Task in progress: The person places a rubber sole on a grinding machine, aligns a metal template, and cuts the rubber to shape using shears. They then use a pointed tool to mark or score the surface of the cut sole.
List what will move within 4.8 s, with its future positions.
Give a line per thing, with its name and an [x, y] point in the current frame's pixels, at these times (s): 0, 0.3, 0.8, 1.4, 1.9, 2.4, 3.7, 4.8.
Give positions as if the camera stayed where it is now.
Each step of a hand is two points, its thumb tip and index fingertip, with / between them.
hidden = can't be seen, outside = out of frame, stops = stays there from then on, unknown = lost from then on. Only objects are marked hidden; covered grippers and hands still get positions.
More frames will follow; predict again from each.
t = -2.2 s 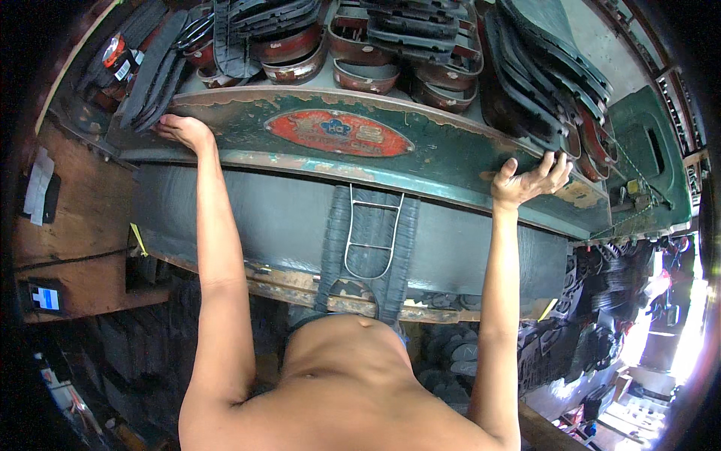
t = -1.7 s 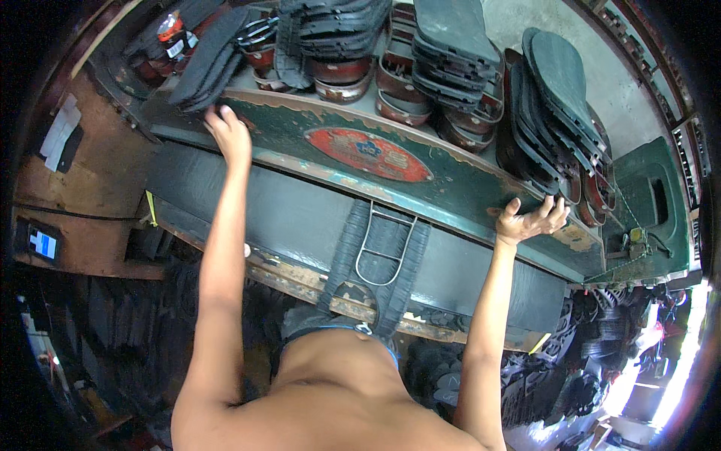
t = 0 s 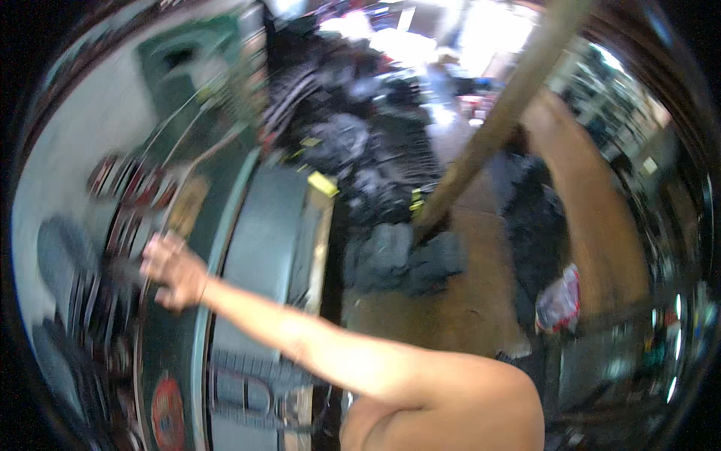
gray sliding cutting board: [265, 310] [265, 310] [265, 310] [265, 310] [265, 310] [265, 310] [265, 310] [241, 391]
right hand: [160, 301]/[141, 267] [160, 292]/[147, 258] [176, 271]/[165, 252] [174, 272]/[158, 254] [168, 276]/[154, 255] [169, 275]/[154, 255] [193, 303]/[181, 282] [269, 371]/[245, 337]

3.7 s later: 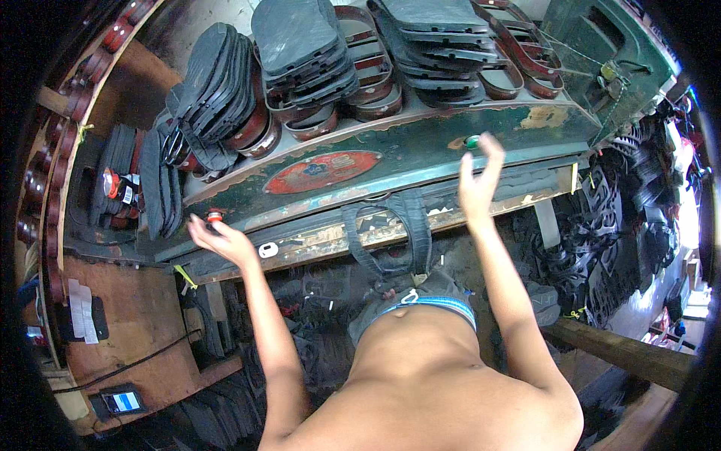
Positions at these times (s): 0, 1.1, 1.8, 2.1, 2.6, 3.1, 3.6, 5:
sole-shaped metal cutting die: [385, 222] [385, 222] [385, 222] [388, 270] [387, 282] [342, 283] [306, 279] [309, 297]
treaded tire rubber strip: [389, 231] [389, 231] [389, 231] [401, 270] [412, 275] [406, 277] [396, 275] [395, 279]
gray sliding cutting board: [381, 223] [377, 214] [383, 251] stops
left hand: [216, 223]/[195, 217] [312, 256]/[304, 251] [406, 326]/[399, 300] [417, 336]/[409, 307] [412, 341]/[403, 325] [338, 337]/[319, 326] [258, 317]/[262, 305] [286, 348]/[286, 330]
right hand: [466, 157]/[481, 138] [412, 251]/[435, 215] [423, 309]/[438, 293] [420, 325]/[420, 308] [430, 332]/[415, 312] [438, 332]/[399, 310] [426, 323]/[403, 301] [414, 275]/[417, 247]

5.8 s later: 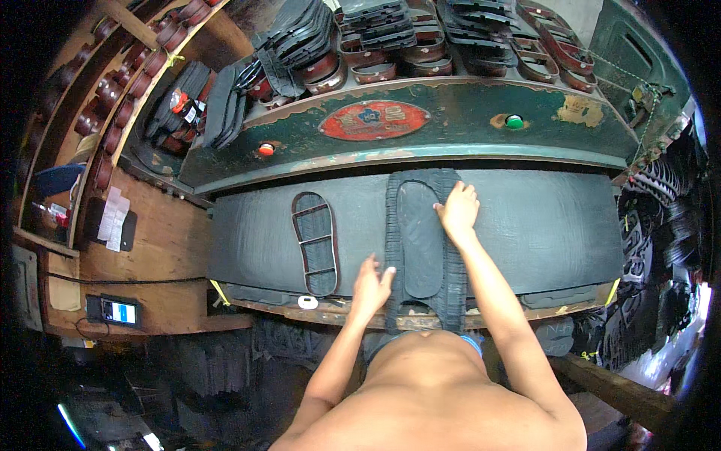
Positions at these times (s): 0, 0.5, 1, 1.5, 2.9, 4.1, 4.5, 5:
treaded tire rubber strip: [426, 248] [478, 248] [483, 268] [482, 251] stops
smooth dark rubber strip: hidden [424, 232] [433, 238] [423, 230] [400, 238] [392, 239] stops
black-handled shears: hidden hidden hidden hidden hidden [235, 208] [365, 279] [371, 269]
left hand: [392, 271]/[374, 257] [409, 280]/[409, 267] [407, 196]/[395, 193] [406, 190]/[411, 197] [390, 208]/[385, 200] [251, 188]/[246, 169] [375, 275]/[378, 271] [376, 268]/[380, 264]
right hand: [434, 206]/[461, 186] [513, 225]/[542, 210] [477, 229]/[493, 204] [397, 225]/[438, 188] [408, 222]/[406, 199] [374, 239]/[375, 221] [373, 246]/[375, 228] [373, 245]/[375, 224]

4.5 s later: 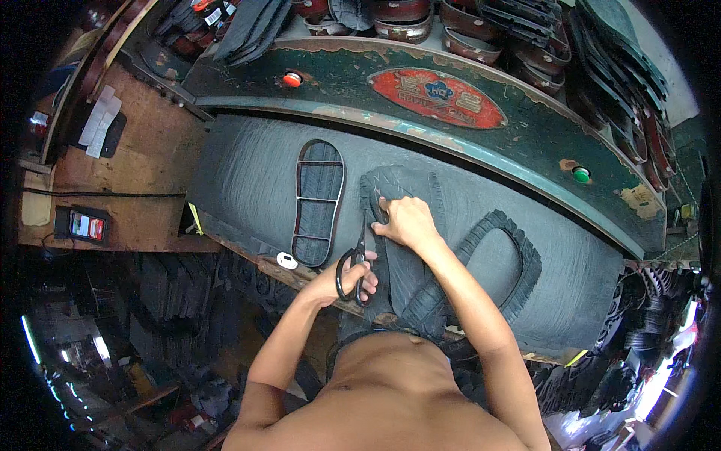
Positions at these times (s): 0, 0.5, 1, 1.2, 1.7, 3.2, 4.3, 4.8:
black-handled shears: [357, 262] [366, 252] [366, 254] [363, 238] [364, 237] [357, 224] [352, 208] [341, 202]
left hand: [370, 264]/[373, 256] [374, 255]/[378, 248] [375, 260]/[380, 250] [372, 238]/[371, 231] [369, 248]/[367, 230] [366, 223]/[371, 215] [358, 211]/[367, 207] [348, 207]/[358, 205]

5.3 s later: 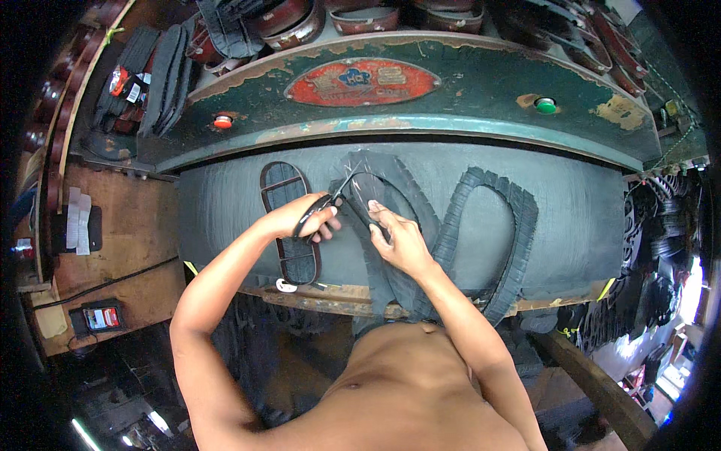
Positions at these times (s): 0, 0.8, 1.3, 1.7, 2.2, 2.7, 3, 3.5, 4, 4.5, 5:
smooth black rubber sole: [383, 225] [365, 239] [384, 239] [384, 234] [394, 247] [409, 251] [403, 243] stops
black-handled shears: [324, 207] [313, 218] [305, 211] [332, 208] [313, 207] [332, 216] [343, 203] [334, 205] [330, 212] [334, 208] [293, 226]
left hand: [334, 210]/[339, 205] [320, 226]/[318, 238] [306, 223]/[317, 214] [342, 213]/[343, 214] [313, 221]/[324, 213] [327, 230]/[332, 220] [331, 215]/[342, 195] [332, 216]/[337, 202] [318, 225]/[330, 209] [317, 222]/[333, 202] [285, 237]/[293, 221]
right hand: [374, 228]/[374, 213] [362, 249]/[354, 237] [383, 236]/[380, 229] [371, 248]/[404, 206] [378, 223]/[391, 194] [398, 225]/[403, 211] [395, 208]/[403, 181] [384, 211]/[394, 192] [387, 212]/[395, 194] [389, 209]/[392, 191] [395, 203]/[400, 192]

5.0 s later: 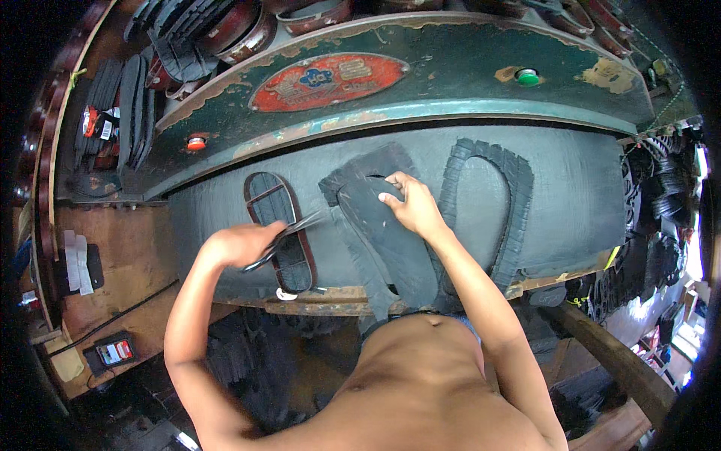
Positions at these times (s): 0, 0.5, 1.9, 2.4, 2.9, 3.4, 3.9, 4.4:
smooth dark rubber strip: [375, 212] [381, 210] [386, 200] [373, 210] [373, 214] [389, 203] stops
smooth black rubber sole: [392, 239] [386, 256] [389, 257] [361, 246] [356, 243] [353, 245] [436, 237] [458, 212]
black-handled shears: [282, 237] [318, 193] [319, 226] [325, 285] [312, 257] [284, 251] [346, 217] [353, 222]
left hand: [275, 249]/[282, 231] [329, 198]/[335, 184] [324, 233]/[315, 219] [328, 303]/[326, 286] [311, 273]/[313, 251] [292, 260]/[284, 256] [350, 240]/[328, 223] [319, 282]/[311, 277]
right hand: [382, 198]/[386, 185] [387, 225]/[381, 209] [358, 247]/[369, 207] [343, 248]/[356, 211] [341, 252]/[350, 215] [341, 259]/[351, 214] [471, 180]/[474, 170] [486, 171]/[484, 170]

